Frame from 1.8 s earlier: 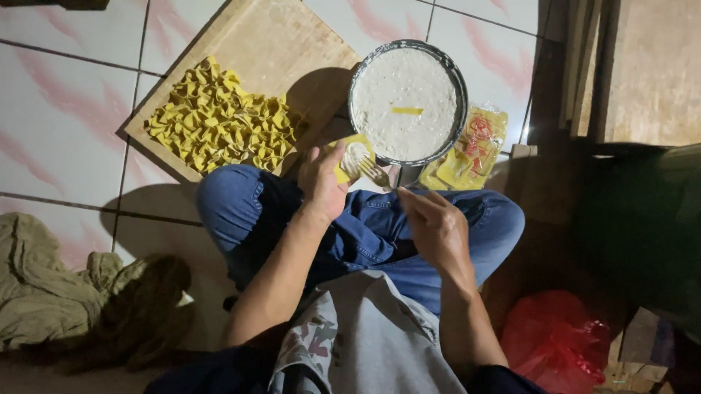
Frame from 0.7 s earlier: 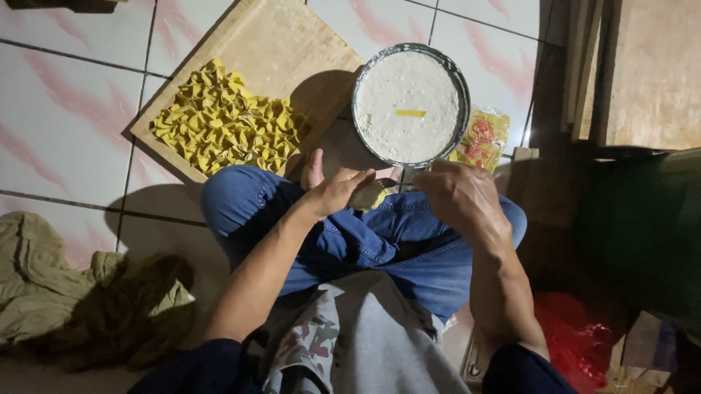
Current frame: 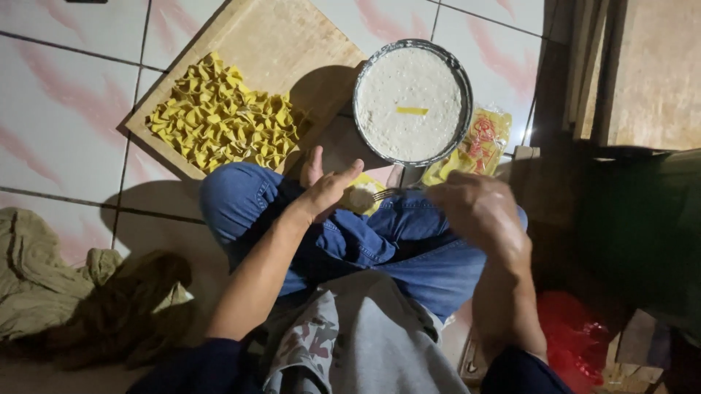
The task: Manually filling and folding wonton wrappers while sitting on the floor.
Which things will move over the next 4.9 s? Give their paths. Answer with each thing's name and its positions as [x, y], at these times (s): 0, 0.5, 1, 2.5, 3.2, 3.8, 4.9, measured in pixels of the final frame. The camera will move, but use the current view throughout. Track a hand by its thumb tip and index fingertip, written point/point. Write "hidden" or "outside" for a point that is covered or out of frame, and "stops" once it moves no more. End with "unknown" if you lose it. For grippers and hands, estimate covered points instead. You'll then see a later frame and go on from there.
metal fork: [403, 190] [397, 191] [410, 190] [430, 189] [432, 184] [453, 180] [441, 194]
yellow wonton wrapper: [363, 196] [371, 208] [367, 204] [358, 160] [386, 185] [398, 178] [396, 198]
left hand: [373, 169]/[321, 143] [352, 185]/[349, 156] [362, 180]/[329, 160] [336, 139]/[332, 142] [380, 155]/[389, 157] [387, 201]/[387, 170] [391, 192]/[392, 194]
right hand: [441, 194]/[438, 205] [425, 182]/[428, 197] [438, 191]/[439, 208] [442, 199]/[439, 203] [406, 195]/[413, 190] [414, 186]/[422, 178] [394, 197]/[416, 185]

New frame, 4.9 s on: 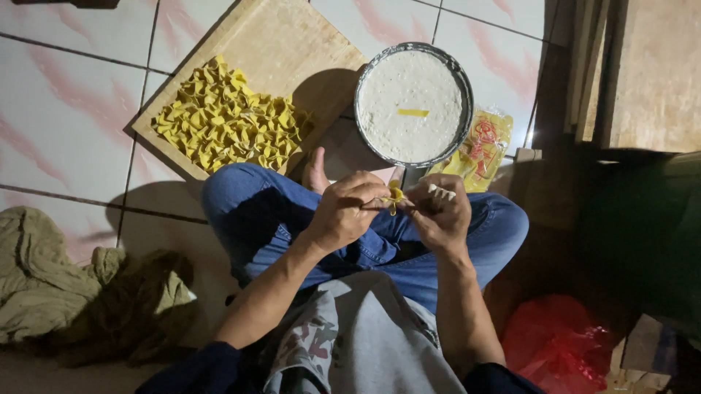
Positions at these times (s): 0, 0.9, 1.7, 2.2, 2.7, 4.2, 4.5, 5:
metal fork: [440, 195] [444, 157] [462, 169] [462, 172] [501, 158] [448, 123] [442, 119] [399, 149]
yellow wonton wrapper: [395, 198] [346, 140] hidden hidden hidden hidden hidden hidden
yellow wonton wrapper: hidden hidden hidden hidden hidden [413, 147] [366, 135] [331, 129]
left hand: [391, 192]/[391, 194] [339, 141]/[342, 143] [254, 87]/[262, 86] [257, 94]/[262, 90] [255, 95]/[257, 88] [406, 118]/[418, 127] [362, 128]/[360, 129] [334, 113]/[334, 119]
right hand: [394, 198]/[416, 186] [420, 185]/[437, 160] [449, 197]/[449, 179] [450, 198]/[450, 179] [484, 179]/[483, 164] [421, 139]/[423, 142] [444, 144]/[440, 127] [413, 165]/[394, 155]

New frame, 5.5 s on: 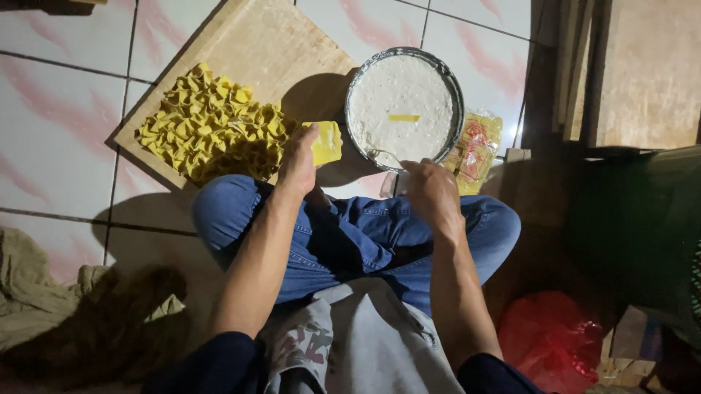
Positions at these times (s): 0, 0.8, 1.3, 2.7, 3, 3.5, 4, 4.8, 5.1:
metal fork: [395, 161] [389, 161] [370, 161] [366, 186] [379, 186] [384, 193] [366, 195] [399, 188] [411, 187]
yellow wonton wrapper: [324, 142] [333, 145] [340, 142] [346, 155] [344, 153] [345, 153] [347, 152] [360, 200] [363, 205]
left hand: [319, 123]/[320, 128] [319, 127]/[328, 129] [314, 123]/[325, 120] [336, 136]/[338, 140] [328, 133]/[339, 142] [318, 135]/[335, 131] [329, 132]/[346, 134] [367, 175]/[367, 184] [362, 180]/[354, 182]
right hand: [418, 180]/[400, 168] [407, 187]/[392, 167] [391, 192]/[384, 180] [386, 203]/[374, 192] [402, 207]/[390, 192] [405, 207]/[393, 196] [385, 213]/[375, 201] [421, 187]/[416, 190] [442, 192]/[436, 191]

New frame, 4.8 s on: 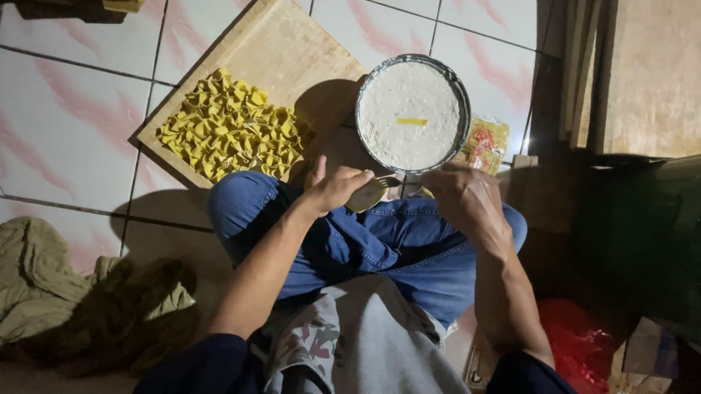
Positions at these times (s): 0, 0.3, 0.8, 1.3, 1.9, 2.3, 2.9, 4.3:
metal fork: [405, 183] [417, 182] [395, 193] [375, 192] [426, 178] [419, 175] [457, 181] [418, 176]
yellow wonton wrapper: [367, 194] [369, 199] [364, 158] [368, 156] [370, 169] [379, 181] [398, 177] [388, 206]
left hand: [374, 169]/[374, 179] [369, 174]/[362, 178] [336, 146]/[323, 156] [342, 144]/[349, 144] [361, 151]/[323, 147] [373, 166]/[377, 168] [388, 188]/[383, 178] [385, 206]/[396, 192]
right hand: [427, 182]/[421, 185] [448, 187]/[441, 186] [406, 214]/[398, 199] [396, 218]/[387, 201] [400, 196]/[407, 182] [393, 194]/[398, 184] [411, 189]/[421, 172] [391, 205]/[405, 189]

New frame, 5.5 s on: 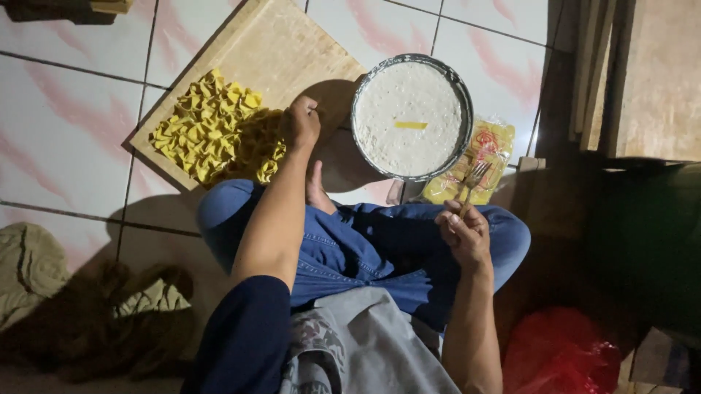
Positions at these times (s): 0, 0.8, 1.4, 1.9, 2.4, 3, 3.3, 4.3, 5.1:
metal fork: [469, 190] [501, 180] [459, 162] hidden hidden [510, 139] [510, 142] [530, 133] [543, 162]
yellow wonton wrapper: hidden hidden hidden hidden hidden [505, 141] [493, 151] [489, 146] [498, 153]
left hand: [313, 109]/[317, 106] [313, 112]/[312, 110] [328, 132]/[328, 127] [327, 135]/[328, 130] [326, 134]/[327, 129] [326, 135]/[327, 129] [326, 136]/[327, 131] [461, 177]/[465, 175] [493, 167]/[487, 167]
right hand: [453, 215]/[450, 200] [485, 184]/[488, 177] [451, 169]/[452, 161] [452, 169]/[466, 154] [461, 160]/[463, 160] [504, 159]/[501, 164] [483, 158]/[495, 156] [510, 151]/[515, 148] [527, 163]/[526, 158]

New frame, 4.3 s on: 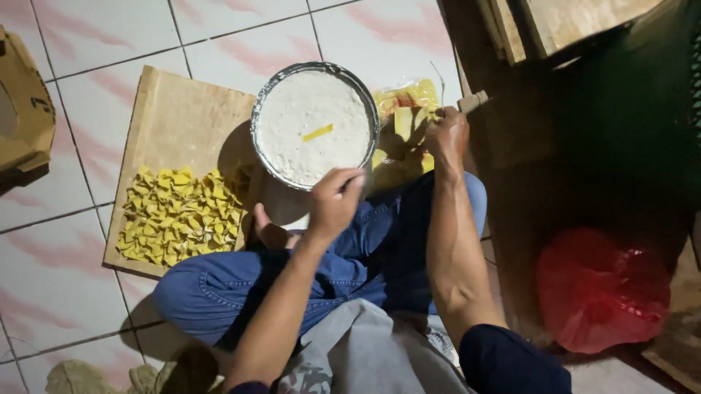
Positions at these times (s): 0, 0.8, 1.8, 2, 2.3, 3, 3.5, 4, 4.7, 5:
metal fork: [442, 96] [464, 120] [427, 116] [430, 116] [460, 102] [438, 122] [433, 100] [337, 179] [315, 164] [320, 172]
yellow wonton wrapper: [410, 124] [417, 129] [409, 135] [408, 135] [393, 139] [375, 163] [314, 179] [240, 176] stops
small stack of yellow wonton wrappers: hidden hidden hidden hidden [421, 132] [406, 168] [404, 137] stops
left hand: [364, 175]/[367, 172] [420, 144]/[415, 145] [408, 143]/[406, 139] [406, 143]/[404, 140] [383, 142]/[384, 141] [368, 158]/[357, 139] [306, 171]/[307, 164] [236, 178]/[233, 171] [218, 169]/[228, 180] [228, 168]/[234, 176]
right hand: [431, 122]/[436, 115] [448, 128]/[447, 123] [408, 142]/[413, 143] [411, 139]/[413, 141] [436, 127]/[440, 130] [424, 159]/[425, 155] [431, 122]/[434, 110] [357, 190]/[343, 181] [337, 184]/[321, 170] [339, 188]/[326, 178]

